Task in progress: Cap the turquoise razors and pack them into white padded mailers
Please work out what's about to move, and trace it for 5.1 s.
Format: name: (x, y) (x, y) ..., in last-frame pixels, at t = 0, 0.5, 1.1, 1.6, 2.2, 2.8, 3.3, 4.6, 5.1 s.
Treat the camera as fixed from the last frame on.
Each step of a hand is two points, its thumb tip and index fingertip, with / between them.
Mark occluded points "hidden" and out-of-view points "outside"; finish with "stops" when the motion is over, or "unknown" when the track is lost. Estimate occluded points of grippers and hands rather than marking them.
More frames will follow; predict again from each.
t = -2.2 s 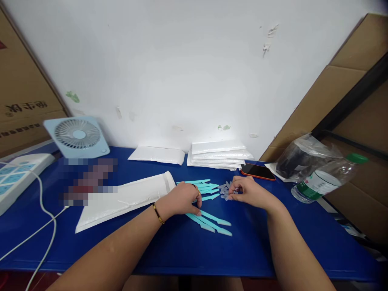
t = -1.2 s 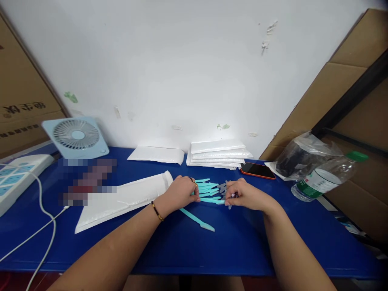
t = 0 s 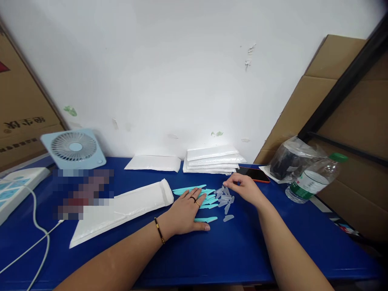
bunch of turquoise razors: (205, 200) (211, 207) (198, 207) stops
left hand: (210, 230)/(208, 195) (213, 239)/(214, 204) (187, 190)/(186, 189) (187, 184)/(187, 188) (189, 184)/(189, 188) (195, 200)/(193, 198) (189, 190)/(187, 191) (188, 195)/(187, 197) (191, 193)/(190, 195)
right hand: (227, 180)/(225, 186) (245, 168)/(227, 181) (222, 192)/(220, 192) (220, 187)/(217, 185) (216, 187)/(212, 187) (215, 193)/(212, 194) (217, 191)/(216, 192) (219, 193)/(216, 194) (212, 193)/(212, 196)

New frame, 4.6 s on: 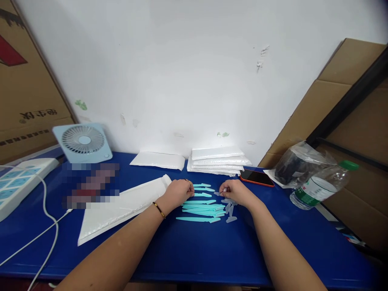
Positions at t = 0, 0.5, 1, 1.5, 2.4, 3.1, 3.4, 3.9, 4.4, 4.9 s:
left hand: (192, 193)/(191, 196) (195, 192)/(193, 194) (197, 200)/(196, 199) (192, 195)/(191, 198) (199, 199)/(199, 195) (195, 194)/(193, 199) (194, 194)/(192, 198) (198, 195)/(198, 190) (194, 198)/(195, 201) (194, 196)/(193, 201)
right hand: (223, 194)/(220, 195) (216, 194)/(216, 196) (232, 201)/(231, 199) (230, 203)/(230, 200) (226, 197)/(223, 197) (224, 197)/(223, 199) (221, 196)/(220, 199) (224, 191)/(221, 191) (226, 192)/(221, 190) (227, 198)/(225, 199)

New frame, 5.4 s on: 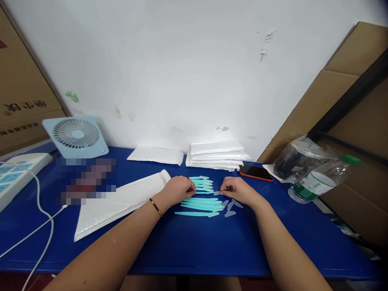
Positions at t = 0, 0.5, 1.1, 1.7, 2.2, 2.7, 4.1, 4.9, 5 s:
clear razor cap: hidden hidden hidden hidden hidden hidden (239, 201) (229, 190) (230, 188)
left hand: (191, 191)/(191, 195) (197, 194)/(197, 190) (197, 187)/(197, 191) (195, 180)/(192, 189) (195, 180)/(191, 188) (197, 192)/(197, 188) (201, 203)/(200, 198) (198, 198)/(198, 199) (197, 196)/(197, 197)
right hand: (222, 192)/(222, 194) (226, 191)/(225, 192) (229, 192)/(230, 192) (225, 185)/(222, 188) (223, 186)/(219, 188) (221, 181)/(217, 181) (240, 202)/(237, 198) (233, 192)/(232, 191) (234, 191)/(232, 190)

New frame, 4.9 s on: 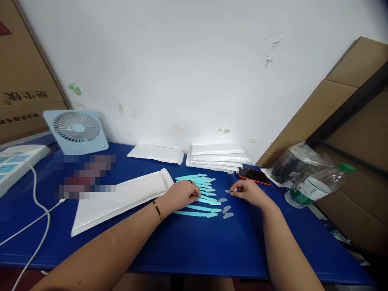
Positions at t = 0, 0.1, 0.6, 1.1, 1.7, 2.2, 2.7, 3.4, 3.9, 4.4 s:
clear razor cap: (229, 215) (229, 215) (229, 215) (229, 215) (229, 215) (229, 215) (229, 215) (229, 215) (229, 215) (217, 211)
clear razor cap: (222, 200) (222, 200) (222, 200) (225, 196) (228, 192) (226, 192) (214, 191) hidden hidden hidden
clear razor cap: (228, 192) (229, 190) (219, 194) (212, 194) hidden hidden hidden hidden hidden hidden
left hand: (198, 198)/(198, 199) (197, 196)/(197, 197) (192, 192)/(189, 196) (195, 193)/(193, 196) (198, 193)/(196, 193) (197, 192)/(195, 194) (201, 195)/(200, 195) (200, 207)/(197, 206) (202, 211)/(201, 202) (202, 215)/(200, 212)
right hand: (232, 193)/(230, 193) (233, 192)/(231, 192) (223, 196)/(222, 198) (216, 194)/(214, 196) (229, 195)/(226, 192) (227, 193)/(225, 193) (214, 193)/(212, 193) (226, 210)/(225, 207) (229, 212)/(226, 204) (220, 212)/(219, 212)

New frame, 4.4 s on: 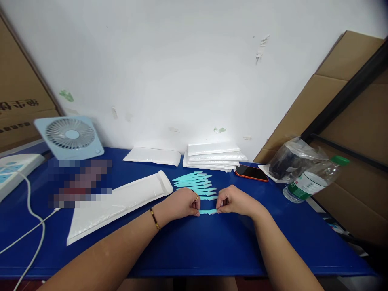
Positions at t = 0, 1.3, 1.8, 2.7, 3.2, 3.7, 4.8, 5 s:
bunch of turquoise razors: (196, 184) (214, 214) (215, 227) outside (311, 281) (269, 232) (268, 193) (255, 206)
white padded mailer: (120, 203) (120, 203) (120, 203) (120, 203) (120, 203) (148, 199) (178, 209) (180, 211)
left hand: (200, 215)/(198, 213) (204, 213)/(203, 204) (219, 208)/(214, 204) (235, 280)/(233, 257) (180, 268)/(181, 211) (140, 211)/(150, 196) (184, 218)/(186, 193) (193, 223)/(186, 186)
right hand: (218, 212)/(217, 211) (216, 213)/(211, 205) (189, 192)/(196, 187) (212, 246)/(205, 233) (250, 218)/(244, 213) (246, 186)/(238, 201) (233, 161)/(219, 167) (208, 173)/(199, 181)

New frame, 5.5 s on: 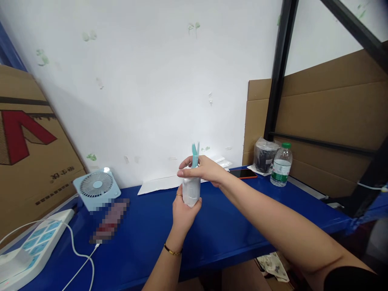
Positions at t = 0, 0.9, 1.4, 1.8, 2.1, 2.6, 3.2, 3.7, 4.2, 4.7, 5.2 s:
white padded mailer: (191, 192) (190, 193) (203, 160) stops
white padded mailer: (160, 185) (160, 185) (160, 185) (158, 182) (154, 202) (189, 190) (175, 188) (157, 190) (157, 186) (167, 196) (169, 194)
left hand: (200, 199)/(189, 185) (180, 192)/(173, 181) (148, 198)/(149, 193) (156, 201)/(156, 199) (155, 196)/(166, 197) (190, 181)/(178, 174) (179, 181)/(163, 174) (160, 182)/(147, 176) (151, 175)/(154, 171) (181, 199)/(177, 184) (181, 197)/(178, 181)
right hand: (180, 175)/(181, 170) (190, 167)/(200, 171) (204, 153)/(207, 148) (174, 186)/(169, 182) (180, 194)/(171, 193) (225, 198)/(214, 194) (217, 190)/(219, 197) (221, 188)/(225, 197) (220, 190)/(221, 196) (222, 192)/(221, 191) (220, 196)/(219, 194)

